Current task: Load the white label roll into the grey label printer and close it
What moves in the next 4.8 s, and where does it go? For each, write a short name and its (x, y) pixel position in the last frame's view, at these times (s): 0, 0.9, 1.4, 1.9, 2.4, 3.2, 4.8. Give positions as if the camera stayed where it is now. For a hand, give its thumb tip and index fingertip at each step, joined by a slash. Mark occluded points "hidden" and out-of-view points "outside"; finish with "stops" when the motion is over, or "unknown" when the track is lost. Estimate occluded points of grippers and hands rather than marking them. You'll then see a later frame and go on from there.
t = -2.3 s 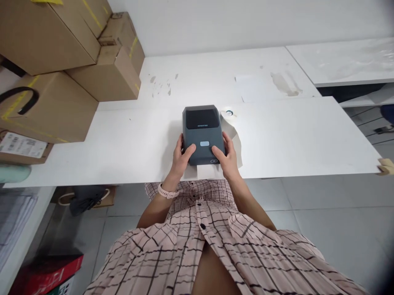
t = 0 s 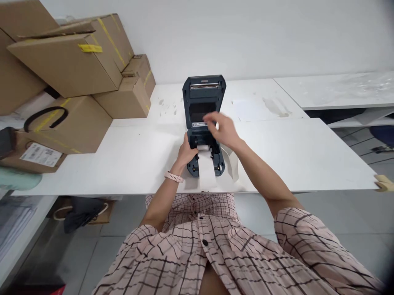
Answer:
small white paper roll: (203, 148) (267, 153) (239, 144) stops
large white label roll: (227, 133) (227, 133) (227, 133) (226, 130) (205, 137) (205, 145) (203, 144)
left hand: (200, 150)/(188, 132) (191, 150)/(191, 138) (190, 151)/(190, 138) (190, 150)/(190, 137) (191, 150)/(192, 138) (191, 151)/(194, 142) (202, 161)/(189, 146)
right hand: (207, 123)/(203, 118) (270, 161)/(263, 151) (240, 150)/(239, 139) (224, 138)/(221, 125) (205, 145)/(195, 115) (201, 152)/(184, 134) (226, 65)/(212, 72)

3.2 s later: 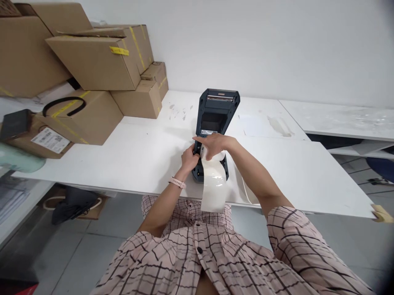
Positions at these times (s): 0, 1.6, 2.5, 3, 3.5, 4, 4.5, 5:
grey label printer: (213, 134) (211, 138) (211, 155) (211, 155) (211, 155) (211, 155) (212, 156) (214, 146)
left hand: (196, 156)/(201, 148) (208, 167)/(196, 151) (204, 163)/(199, 154) (197, 181)/(193, 187) (210, 187)/(202, 195) (192, 168)/(190, 161) (192, 170)/(191, 157) unknown
right hand: (207, 159)/(192, 138) (242, 83)/(227, 87) (221, 166)/(229, 156) (222, 166)/(227, 155) (221, 168)/(232, 152) (207, 172)/(205, 161) (237, 169)/(230, 159) (253, 141)/(248, 125)

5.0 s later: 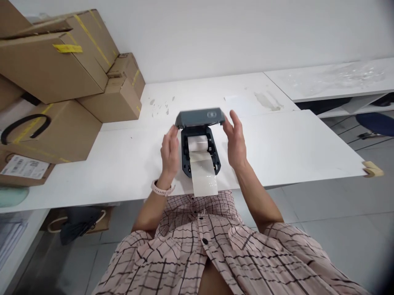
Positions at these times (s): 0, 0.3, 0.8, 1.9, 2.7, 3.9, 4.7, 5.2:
grey label printer: (199, 139) (197, 128) (197, 127) (197, 127) (197, 127) (197, 127) (200, 149) (200, 148)
small white paper roll: (234, 142) (234, 142) (234, 142) (234, 142) (199, 141) (198, 149) stops
large white label roll: (198, 144) (198, 144) (197, 143) (218, 127) stops
right hand: (236, 127)/(230, 110) (211, 93)/(220, 75) (195, 149)/(185, 126) (216, 133)/(214, 112) (200, 145)/(193, 137) (202, 172)/(194, 170) (211, 155)/(215, 136) (211, 155)/(217, 142)

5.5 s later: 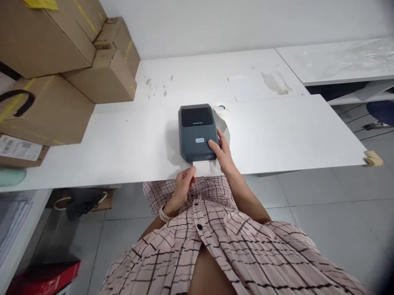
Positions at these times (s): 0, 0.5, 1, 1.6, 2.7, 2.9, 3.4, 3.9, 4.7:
grey label printer: (198, 134) (198, 134) (199, 133) (196, 111) stops
small white paper roll: (197, 134) (197, 134) (197, 134) (197, 134) (257, 142) (243, 135) (235, 132) stops
large white label roll: (221, 111) (221, 111) (221, 111) (221, 111) (221, 111) (221, 111) (221, 111) (222, 107) (195, 128)
left hand: (195, 166)/(194, 180) (196, 167)/(190, 179) (182, 147)/(178, 133) (185, 100)/(169, 71) (186, 135)/(180, 118) stops
right hand: (210, 140)/(216, 127) (202, 149)/(198, 133) (210, 150)/(216, 127) (221, 74)/(223, 52) (258, 148)/(249, 140) (242, 139)/(241, 133) (230, 122)/(228, 104) (218, 114)/(215, 104) (193, 139)/(186, 126)

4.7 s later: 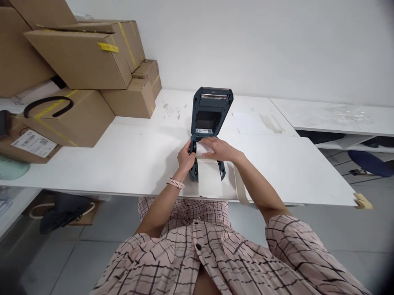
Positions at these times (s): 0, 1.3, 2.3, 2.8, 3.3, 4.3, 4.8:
grey label printer: (208, 135) (208, 136) (209, 153) (209, 153) (209, 153) (207, 154) (209, 139)
left hand: (194, 155)/(192, 139) (205, 172)/(191, 155) (200, 164)/(194, 153) (201, 185)/(196, 191) (205, 189)/(198, 200) (196, 174)/(188, 159) (194, 138)/(190, 127)
right hand: (202, 158)/(197, 146) (237, 90)/(225, 84) (219, 167)/(223, 155) (220, 166)/(223, 155) (219, 168)/(224, 153) (226, 174)/(226, 161) (225, 126)/(237, 105)

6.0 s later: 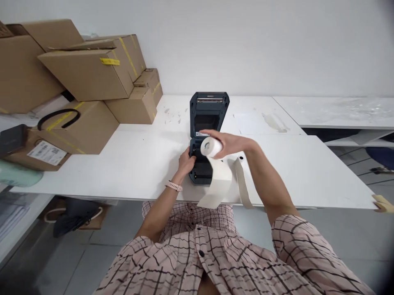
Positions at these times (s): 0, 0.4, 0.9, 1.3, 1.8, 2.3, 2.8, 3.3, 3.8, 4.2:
grey label printer: (207, 136) (207, 136) (207, 136) (207, 136) (207, 136) (207, 136) (207, 136) (207, 136) (208, 155) (207, 157)
small white paper roll: (240, 160) (240, 160) (240, 160) (239, 161) (204, 156) (204, 157) (204, 157) (204, 157) hidden hidden
large white label roll: (211, 147) (234, 139) (227, 144) stops
left hand: (194, 158)/(197, 148) (194, 158)/(195, 146) (194, 159)/(194, 146) (195, 159)/(195, 146) (195, 158)/(196, 148) (198, 157)/(194, 147) (199, 155)/(194, 147) (200, 163)/(193, 155) (182, 159)/(185, 153) (202, 166)/(194, 154)
right hand: (214, 159)/(201, 132) (231, 145)/(231, 124) (238, 150)/(237, 135) (242, 165)/(234, 155) (203, 159)/(198, 154) (207, 180)/(199, 173) (204, 182)/(198, 175) (233, 120)/(233, 108) (227, 148)/(219, 137) (217, 164)/(226, 150)

